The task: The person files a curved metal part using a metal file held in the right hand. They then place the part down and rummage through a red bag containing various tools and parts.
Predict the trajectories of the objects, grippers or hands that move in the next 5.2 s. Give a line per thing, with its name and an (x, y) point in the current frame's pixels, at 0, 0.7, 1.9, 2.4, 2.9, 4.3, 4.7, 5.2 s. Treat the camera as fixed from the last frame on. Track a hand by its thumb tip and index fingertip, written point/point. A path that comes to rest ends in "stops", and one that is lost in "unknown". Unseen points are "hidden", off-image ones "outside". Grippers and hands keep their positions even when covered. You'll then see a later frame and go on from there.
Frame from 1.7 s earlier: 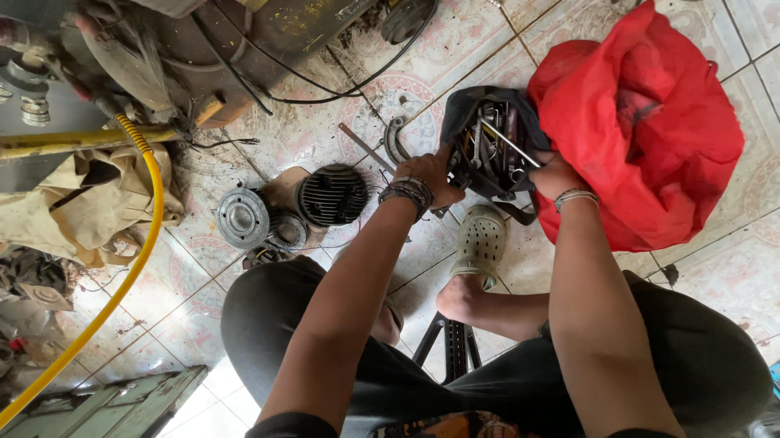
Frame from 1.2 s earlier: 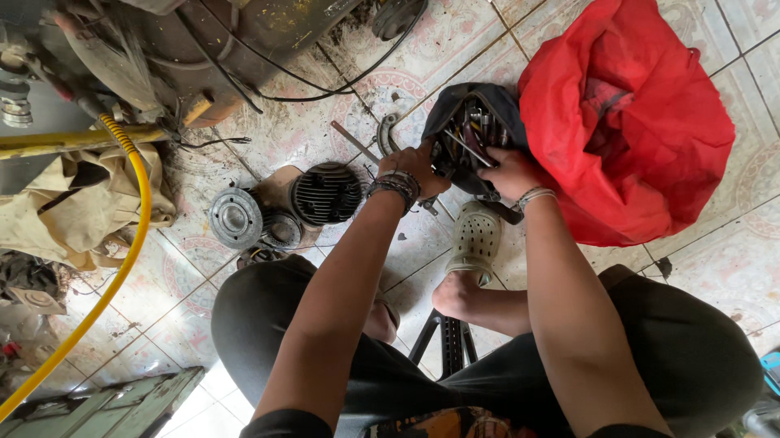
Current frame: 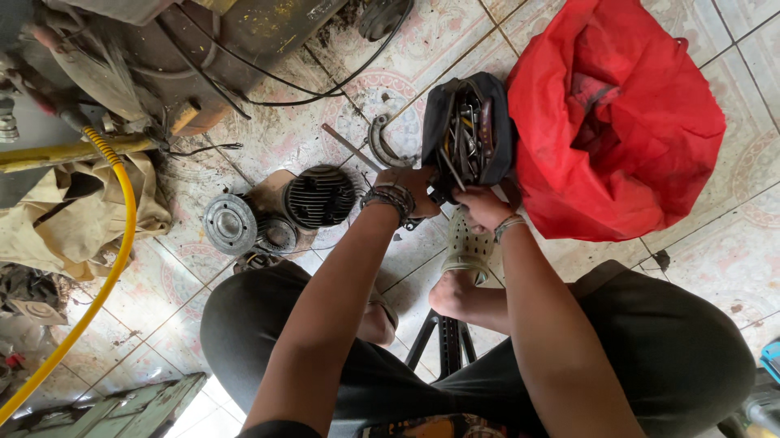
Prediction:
thin metal file: (455, 174) (472, 164) (479, 126) (448, 125) (523, 112) (506, 127) (489, 149) (473, 151)
brown-handled pliers: hidden hidden hidden hidden (463, 131) (439, 134) (440, 133) (454, 133)
curved metal brake shoe: (412, 220) (419, 213) (418, 205) (408, 210) (426, 210) hidden hidden hidden
left hand: (443, 208)/(431, 176) (445, 191)/(424, 160) (446, 187)/(416, 126) (445, 192)/(414, 132) (456, 188)/(426, 131) (459, 205)/(464, 149) (464, 201)/(455, 151) (446, 163)/(418, 109)
right hand: (451, 190)/(456, 205) (458, 178)/(460, 184) (464, 147)/(467, 140) (447, 144)/(444, 161) (518, 131)/(522, 116) (504, 147)/(505, 151) (483, 173)/(480, 179) (467, 176)/(464, 173)

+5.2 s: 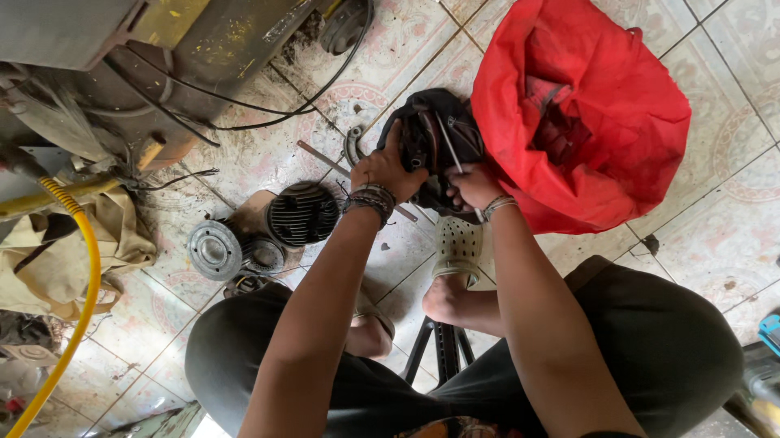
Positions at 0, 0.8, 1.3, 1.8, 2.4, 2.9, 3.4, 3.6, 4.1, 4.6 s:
thin metal file: (453, 152) (456, 136) (434, 135) (459, 129) (424, 146) (418, 144) (422, 147) (428, 142) (434, 152) (487, 114)
brown-handled pliers: (427, 136) (427, 136) (427, 136) (427, 136) (442, 151) (440, 160) (427, 160) (423, 155) (443, 154) (416, 161)
left hand: (424, 170)/(391, 118) (413, 184)/(381, 134) (401, 194)/(385, 164) (410, 202)/(391, 152) (394, 192)/(366, 159) (423, 217)/(400, 171) (428, 243)/(412, 189) (434, 241)/(416, 190) (442, 244)/(421, 198) (447, 216)/(420, 177)
right hand: (449, 178)/(447, 175) (449, 165)/(460, 164) (439, 168)/(449, 155) (462, 154)/(467, 144) (420, 173)/(435, 169) (431, 176)/(438, 162) (438, 181)/(444, 172) (435, 175)/(441, 168) (433, 189)/(439, 198) (469, 139)/(481, 132)

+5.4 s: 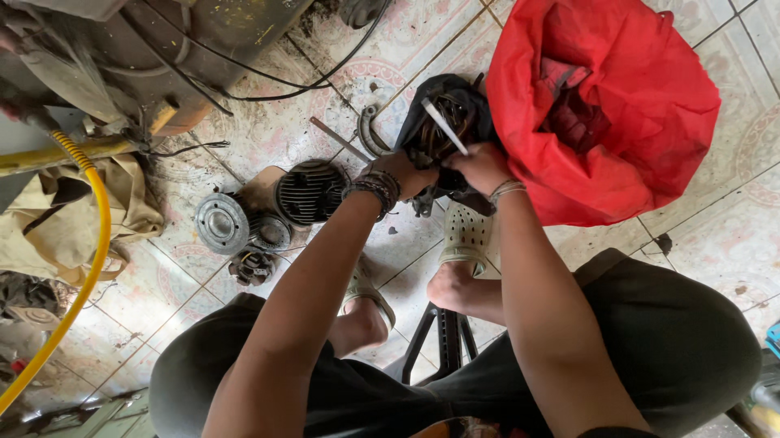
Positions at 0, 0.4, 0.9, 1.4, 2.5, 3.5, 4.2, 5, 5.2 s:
thin metal file: (450, 133) (450, 115) (496, 117) (484, 86) (474, 92) (443, 111) (470, 89) (465, 71) (460, 88)
brown-handled pliers: (433, 131) (430, 127) (399, 121) (407, 122) (396, 118) (391, 118) (398, 115) stops
curved metal brake shoe: (422, 203) (418, 220) (427, 196) (425, 209) (421, 208) (409, 200) (408, 201) hidden hidden
left hand: (445, 171)/(407, 170) (453, 194)/(426, 169) (441, 163)/(409, 123) (455, 186)/(431, 130) (457, 178)/(429, 133) (436, 182)/(431, 126) (435, 185)/(438, 115) (459, 174)/(437, 112) (457, 176)/(424, 116)
right hand: (445, 164)/(449, 165) (444, 135)/(444, 129) (487, 128)/(480, 131) (476, 104)/(471, 105) (470, 116)/(470, 115) (450, 133)/(443, 133) (464, 109)/(459, 113) (467, 95)/(465, 107) (456, 103)/(461, 119)

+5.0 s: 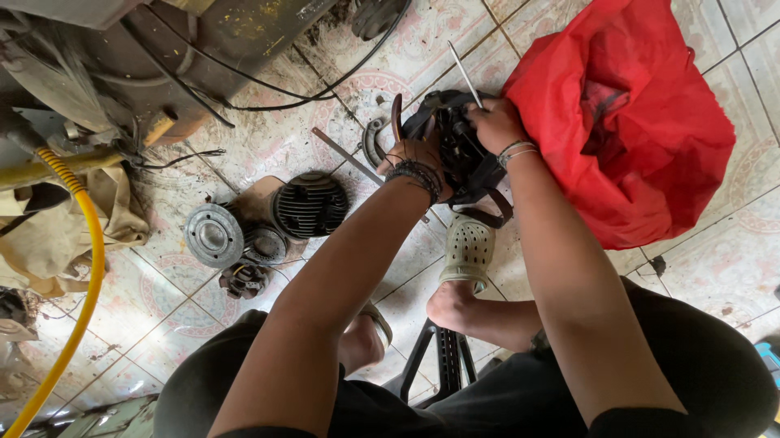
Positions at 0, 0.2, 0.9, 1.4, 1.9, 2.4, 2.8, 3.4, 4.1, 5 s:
thin metal file: (468, 82) (464, 99) (457, 90) (438, 102) (457, 107) (486, 96) (441, 123) (448, 84) (470, 109) (496, 117)
brown-handled pliers: (409, 130) (407, 128) (410, 133) (406, 132) (427, 129) (426, 131) (417, 134) (413, 126) (413, 131) (406, 128)
curved metal brake shoe: hidden hidden (417, 208) (417, 210) (420, 214) (408, 215) hidden hidden (403, 215) (425, 225)
left hand: (461, 188)/(439, 122) (458, 189)/(425, 126) (445, 188)/(429, 141) (445, 182)/(410, 147) (453, 191)/(422, 151) (437, 204)/(432, 145) (441, 203)/(441, 147) (439, 199)/(430, 150) (432, 197)/(415, 157) (460, 208)/(441, 142)
right hand: (470, 106)/(467, 118) (459, 114)/(463, 130) (450, 114)/(447, 126) (443, 119)/(452, 133) (462, 127)/(474, 143) (471, 125)/(470, 135) (451, 141)/(453, 154) (452, 106)/(455, 121) (469, 137)/(473, 149) (481, 134)/(484, 136)

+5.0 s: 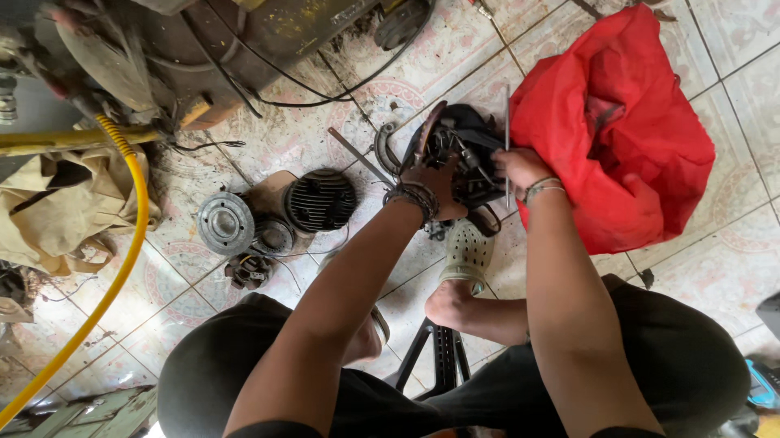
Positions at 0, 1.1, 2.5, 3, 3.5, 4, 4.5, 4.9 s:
thin metal file: (507, 134) (510, 135) (481, 119) (502, 96) (493, 105) (470, 106) (490, 95) (461, 107)
brown-handled pliers: (425, 136) (424, 141) (422, 139) (428, 139) (431, 139) (448, 138) (441, 114) (440, 113)
curved metal brake shoe: (436, 227) hidden hidden hidden hidden (456, 216) (446, 188) (447, 189)
left hand: (471, 213)/(456, 152) (471, 230)/(459, 172) (473, 201)/(444, 142) (467, 182)/(435, 136) (454, 166)/(438, 124) (494, 191)/(455, 166) (477, 156)/(456, 109) (477, 171)/(448, 115)
right hand: (493, 148)/(495, 151) (496, 152)/(490, 157) (476, 138)/(480, 151) (486, 117)/(479, 116) (479, 121)/(471, 125) (478, 124)/(487, 136) (494, 118)/(500, 132) (470, 122)/(472, 121)

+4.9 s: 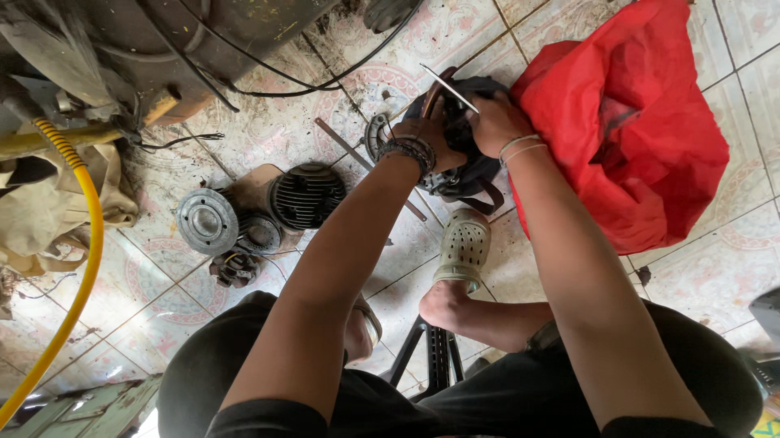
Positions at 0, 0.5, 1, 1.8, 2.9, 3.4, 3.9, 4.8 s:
black tool pouch: (461, 136) (459, 139) (451, 140) (450, 135) (447, 136) (448, 157) stops
thin metal file: (455, 92) (460, 111) (447, 109) (446, 151) (428, 135) (483, 113) (518, 131) (577, 163)
red fabric bag: (622, 130) (622, 130) (622, 130) (622, 130) (622, 130) (623, 146) (553, 153) (570, 166)
brown-handled pliers: (433, 100) (439, 109) (433, 108) (432, 121) (428, 111) (446, 135) stops
curved metal brake shoe: (439, 181) (425, 192) (406, 195) hidden (411, 207) (409, 177) (524, 225) (393, 147)
left hand: (471, 163)/(441, 100) (463, 174)/(441, 106) (443, 176)/(431, 120) (451, 180)/(427, 138) (439, 181)/(411, 133) (432, 163)/(404, 110) (520, 248)/(573, 182) (404, 135)/(360, 56)
right hand: (465, 110)/(467, 108) (479, 130)/(492, 131) (451, 130)/(455, 127) (436, 177)/(444, 168) (433, 169)/(430, 144) (508, 122)/(511, 145) (486, 195)/(471, 199) (546, 161)/(526, 190)

